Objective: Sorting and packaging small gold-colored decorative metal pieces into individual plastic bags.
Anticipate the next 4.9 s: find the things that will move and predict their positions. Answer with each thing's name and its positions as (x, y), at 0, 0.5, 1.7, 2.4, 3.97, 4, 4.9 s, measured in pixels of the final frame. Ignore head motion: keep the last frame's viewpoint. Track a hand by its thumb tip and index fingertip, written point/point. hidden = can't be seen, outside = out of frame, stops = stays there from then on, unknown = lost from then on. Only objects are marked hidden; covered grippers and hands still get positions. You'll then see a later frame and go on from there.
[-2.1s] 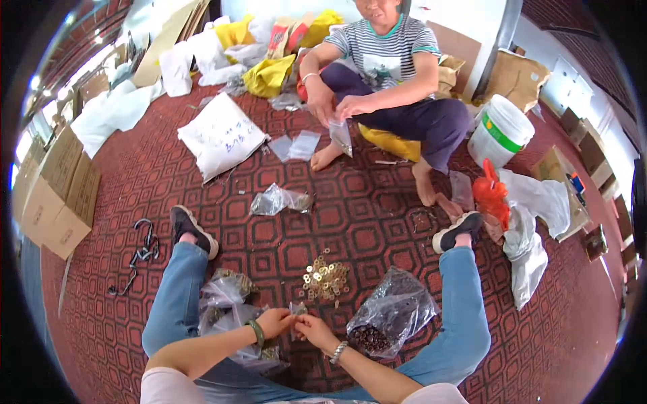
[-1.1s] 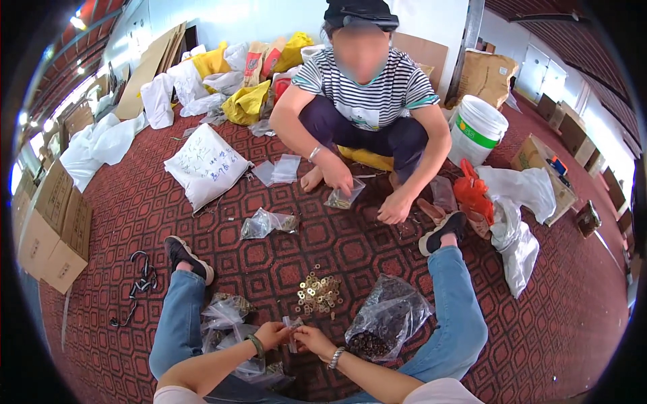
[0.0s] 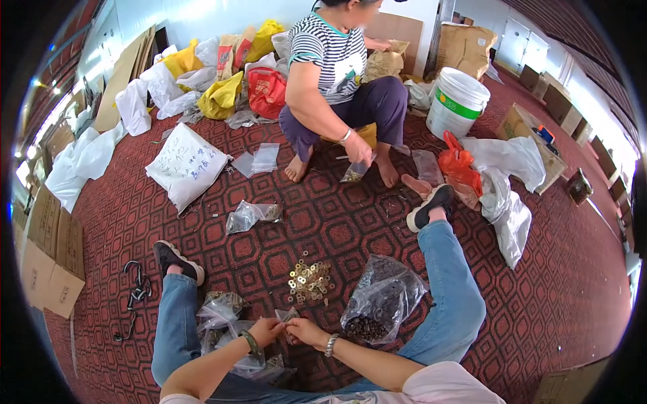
left hand: (282, 327)/(278, 331) (282, 327)/(285, 332) (281, 332)/(273, 339) (285, 331)/(273, 335) (360, 318)/(362, 317) (357, 317)/(360, 316) (337, 313)/(347, 308)
right hand: (287, 329)/(284, 332) (289, 330)/(290, 332) (301, 324)/(304, 321) (374, 331)/(377, 327) (375, 307)/(368, 305) (373, 307)/(366, 305) (359, 352)/(358, 344)

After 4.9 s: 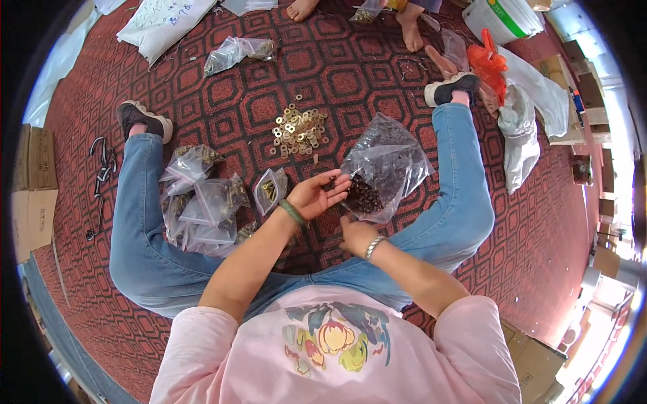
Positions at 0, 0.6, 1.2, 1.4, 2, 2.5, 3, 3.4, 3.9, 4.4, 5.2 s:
left hand: (329, 176)/(340, 171) (322, 169)/(334, 166) (365, 155)/(367, 150) (328, 75)/(325, 54) (253, 34)/outside (203, 45)/(168, 26) (219, 63)/(185, 39) (329, 160)/(299, 104) (321, 145)/(299, 107) (320, 147)/(297, 110) (191, 24)/(204, 9)
right hand: (344, 227)/(344, 217) (338, 221)/(340, 213) (402, 119)/(399, 106) (401, 83)/(393, 67) (455, 55)/(478, 28) (458, 51)/(472, 36) (440, 61)/(450, 39) (344, 155)/(361, 112) (333, 136)/(344, 110) (332, 138)/(340, 114) (211, 34)/(223, 13)

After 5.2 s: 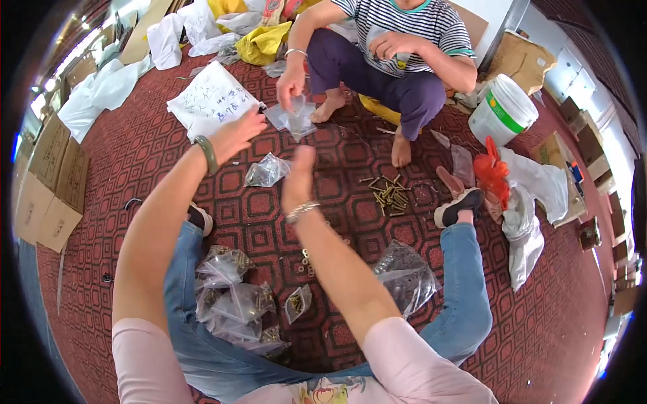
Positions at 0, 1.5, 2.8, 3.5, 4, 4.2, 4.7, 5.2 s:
left hand: (255, 143)/(265, 129) (443, 278)/(444, 278) (296, 174)/(314, 160) (302, 199)/(342, 201) (336, 214)/(359, 213) (310, 221)/(311, 221) (335, 269)/(322, 263) (299, 303)/(284, 299)
right hand: (271, 159)/(281, 139) (491, 296)/(494, 283) (347, 233)/(335, 216) (377, 211)/(353, 208) (406, 216)/(390, 219) (388, 278)/(382, 285) (366, 308)/(373, 298) (385, 293)/(386, 287)

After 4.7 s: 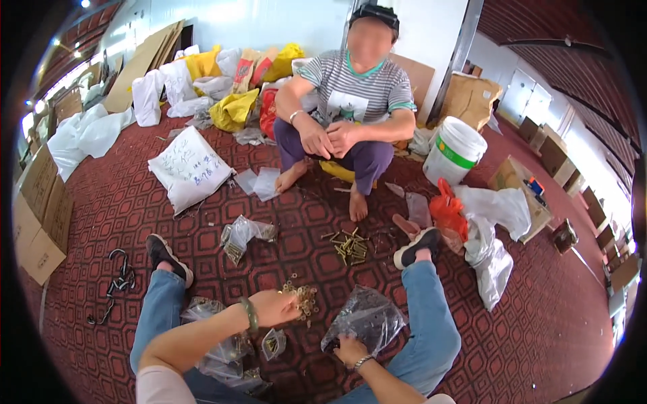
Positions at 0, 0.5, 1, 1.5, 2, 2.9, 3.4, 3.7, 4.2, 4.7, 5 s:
small clear zip bag of brass hardware: (273, 344) (273, 344) (263, 350) hidden hidden hidden (264, 341) (259, 342) (264, 345) (272, 351) (268, 355)
handful of small dark metal nuts: hidden hidden hidden hidden (318, 315) (308, 318) (260, 352) hidden hidden hidden hidden
left hand: (296, 312)/(285, 309) (271, 348)/(257, 346) (267, 354)/(256, 362) (300, 314)/(307, 323) (312, 298)/(330, 297) (305, 298)/(318, 301) (265, 342)/(271, 344) (267, 351)/(272, 348) (259, 362)/(254, 359) (274, 362)/(273, 360) (275, 362)/(274, 360)
right hand: (336, 349)/(341, 340) (353, 334)/(353, 329) (348, 336)/(348, 331) (320, 335)/(315, 329) (333, 318)/(330, 303) (342, 358)/(342, 355) (290, 345)/(283, 340) (290, 351)/(281, 347) (284, 345)/(287, 343) (293, 361)/(294, 359) (287, 362)/(288, 360)

